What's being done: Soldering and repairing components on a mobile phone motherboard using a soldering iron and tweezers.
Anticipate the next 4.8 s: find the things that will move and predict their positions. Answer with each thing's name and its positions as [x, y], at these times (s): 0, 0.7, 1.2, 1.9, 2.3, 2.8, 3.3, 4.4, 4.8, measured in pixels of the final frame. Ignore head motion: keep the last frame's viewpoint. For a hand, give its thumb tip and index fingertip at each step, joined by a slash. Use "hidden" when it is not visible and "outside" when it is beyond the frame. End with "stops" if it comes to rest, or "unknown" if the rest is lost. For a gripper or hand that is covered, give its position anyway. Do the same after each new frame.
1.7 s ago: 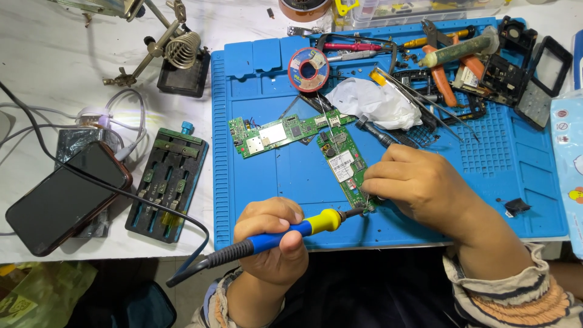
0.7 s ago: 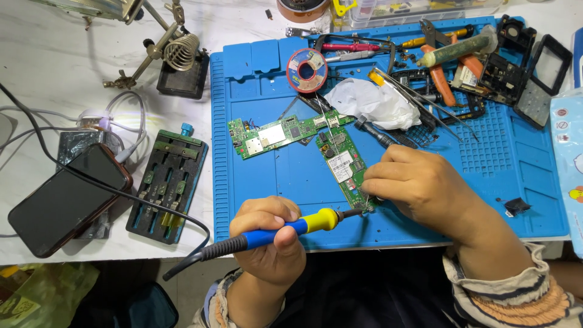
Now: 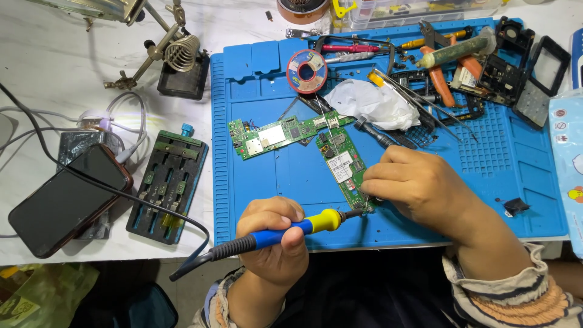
right hand: [380, 171]/[370, 192] [379, 172]/[368, 190] [378, 173]/[366, 190] [380, 173]/[369, 192] [381, 172]/[370, 191] [382, 171]/[370, 192] [372, 179]/[368, 193] [360, 186]/[363, 201] [366, 182]/[368, 201]

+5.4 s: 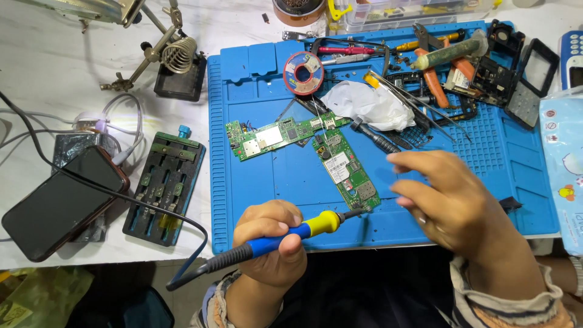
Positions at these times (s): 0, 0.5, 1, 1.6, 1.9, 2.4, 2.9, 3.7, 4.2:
silver metal tweezers: hidden [449, 243] [409, 244] [403, 242] [402, 243] [401, 245] [401, 243] [453, 237] hidden
right hand: [403, 196]/[396, 190] [441, 258]/[446, 240] [389, 238]/[403, 239] [385, 231]/[394, 234] [385, 232]/[394, 238] [385, 237]/[398, 241] [382, 231]/[393, 237] [455, 228]/[457, 226] outside

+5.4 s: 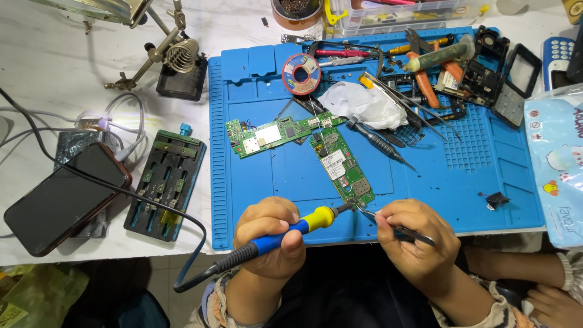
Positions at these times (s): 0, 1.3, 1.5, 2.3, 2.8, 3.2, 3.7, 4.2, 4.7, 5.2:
blue and yellow soldering iron: [279, 239] [282, 240] [282, 243] [294, 267] [293, 268] [292, 263] [298, 261] [294, 261] [296, 262] [308, 263]
silver metal tweezers: [395, 227] [396, 230] [396, 231] [403, 222] [402, 225] [396, 235] stops
left hand: [295, 235]/[284, 228] [294, 231]/[285, 231] [293, 233]/[284, 233] [305, 265]/[296, 257] [304, 267]/[294, 259] [307, 258]/[296, 253] [314, 259]/[299, 252] [310, 256]/[296, 250] [312, 263]/[297, 253] [322, 262]/[306, 254]
right hand: [379, 219]/[390, 223] [378, 222]/[389, 227] [378, 223]/[389, 227] [385, 216]/[396, 219] [385, 217]/[396, 221] [379, 225]/[391, 232] [376, 229]/[387, 235] [382, 234]/[391, 238] [380, 228]/[390, 235] [382, 227]/[393, 235]

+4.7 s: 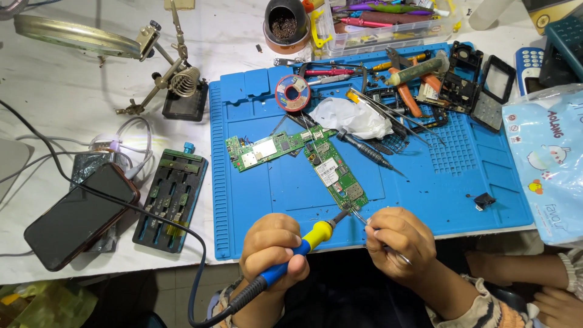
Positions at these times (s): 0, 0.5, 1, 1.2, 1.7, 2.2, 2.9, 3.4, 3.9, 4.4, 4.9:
blue and yellow soldering iron: [287, 261] [297, 262] [302, 274] [301, 274] [304, 277] [303, 278] [302, 280] [299, 279] [296, 275] [299, 271] [291, 271]
silver metal tweezers: [381, 238] [383, 237] [385, 236] [385, 236] [385, 237] [383, 237] [386, 240] [423, 224] [447, 233] [398, 225] [392, 225]
left hand: [301, 261]/[288, 254] [309, 260]/[296, 254] [315, 279]/[301, 270] [317, 280]/[302, 269] [318, 281]/[303, 272] [314, 286]/[299, 273] [316, 284]/[301, 273] [314, 279]/[300, 270] [310, 280]/[294, 271] [311, 278]/[297, 269] [304, 275]/[288, 268]
right hand: [369, 230]/[378, 236] [371, 229]/[380, 236] [372, 230]/[381, 237] [372, 230]/[381, 237] [372, 231]/[382, 238] [370, 232]/[380, 239] [372, 236]/[380, 240] [404, 219]/[418, 217] [433, 246]/[435, 230] [382, 223]/[387, 222] [374, 221]/[381, 219]

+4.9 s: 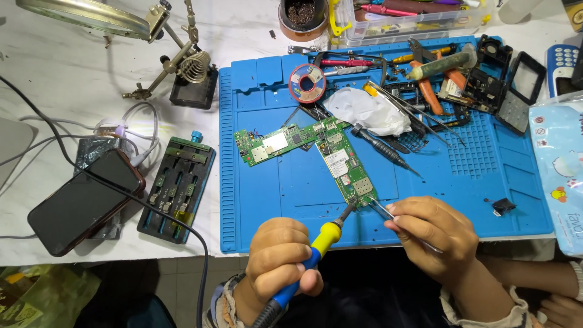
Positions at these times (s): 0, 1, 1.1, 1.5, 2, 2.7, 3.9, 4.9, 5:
silver metal tweezers: [405, 227] [403, 210] [402, 211] [406, 222] [403, 220] [404, 220] [413, 221] stops
left hand: [314, 278]/[297, 268] [313, 273]/[299, 264] [312, 274]/[298, 265] [311, 275]/[299, 266] [311, 275]/[297, 266] [313, 274]/[302, 266] [301, 281]/[291, 269] [309, 276]/[295, 267] [307, 275]/[294, 266]
right hand: [386, 221]/[394, 220] [386, 213]/[395, 211] [385, 214]/[393, 213] [388, 225]/[396, 222] [384, 222]/[395, 221] [385, 222]/[393, 221] [392, 226]/[401, 222] [395, 227]/[405, 222] [396, 225]/[406, 222]

